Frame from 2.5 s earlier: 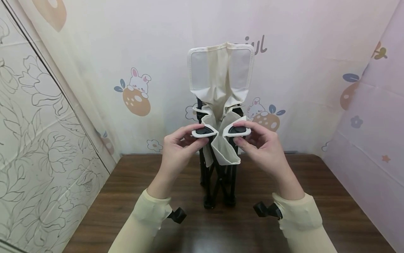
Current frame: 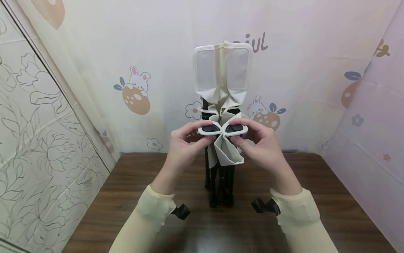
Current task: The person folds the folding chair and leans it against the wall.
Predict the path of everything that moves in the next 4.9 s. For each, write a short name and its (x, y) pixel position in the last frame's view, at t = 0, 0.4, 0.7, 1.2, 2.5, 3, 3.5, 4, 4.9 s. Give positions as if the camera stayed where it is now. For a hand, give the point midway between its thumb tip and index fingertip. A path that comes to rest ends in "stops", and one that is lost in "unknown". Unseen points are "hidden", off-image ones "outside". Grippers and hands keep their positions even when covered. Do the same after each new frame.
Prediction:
left hand: (218, 131) (219, 130) (219, 130) (218, 130) (213, 128) (202, 132) (194, 147) (201, 167) (211, 189)
right hand: (239, 133) (238, 132) (238, 132) (238, 132) (240, 133) (249, 135) (253, 154) (247, 176) (238, 194)

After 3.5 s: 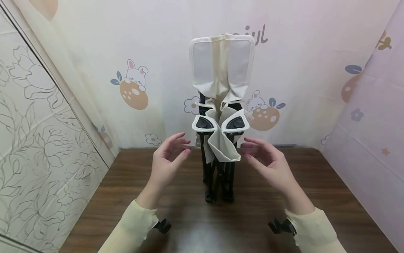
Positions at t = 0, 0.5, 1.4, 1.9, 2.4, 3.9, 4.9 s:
left hand: (193, 143) (200, 163) (210, 184) (213, 193) (213, 197) (215, 201) (215, 202)
right hand: (252, 150) (247, 171) (237, 189) (238, 195) (238, 198) (237, 200) (236, 201)

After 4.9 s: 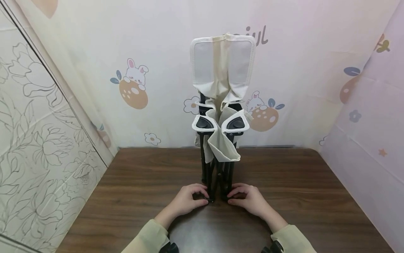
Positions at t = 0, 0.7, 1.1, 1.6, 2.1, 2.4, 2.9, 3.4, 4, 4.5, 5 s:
cream folding chair with black frame: (220, 117) (220, 117) (220, 116) (220, 115) (220, 113) (220, 111) (220, 109) (219, 107) (219, 105) stops
left hand: (214, 201) (214, 201) (214, 200) (214, 197) (214, 192) (214, 190) (215, 187) (215, 183) (215, 180) (216, 177) (216, 176)
right hand: (235, 201) (235, 200) (235, 199) (235, 197) (234, 193) (234, 190) (233, 187) (232, 184) (232, 180) (232, 178) (232, 176)

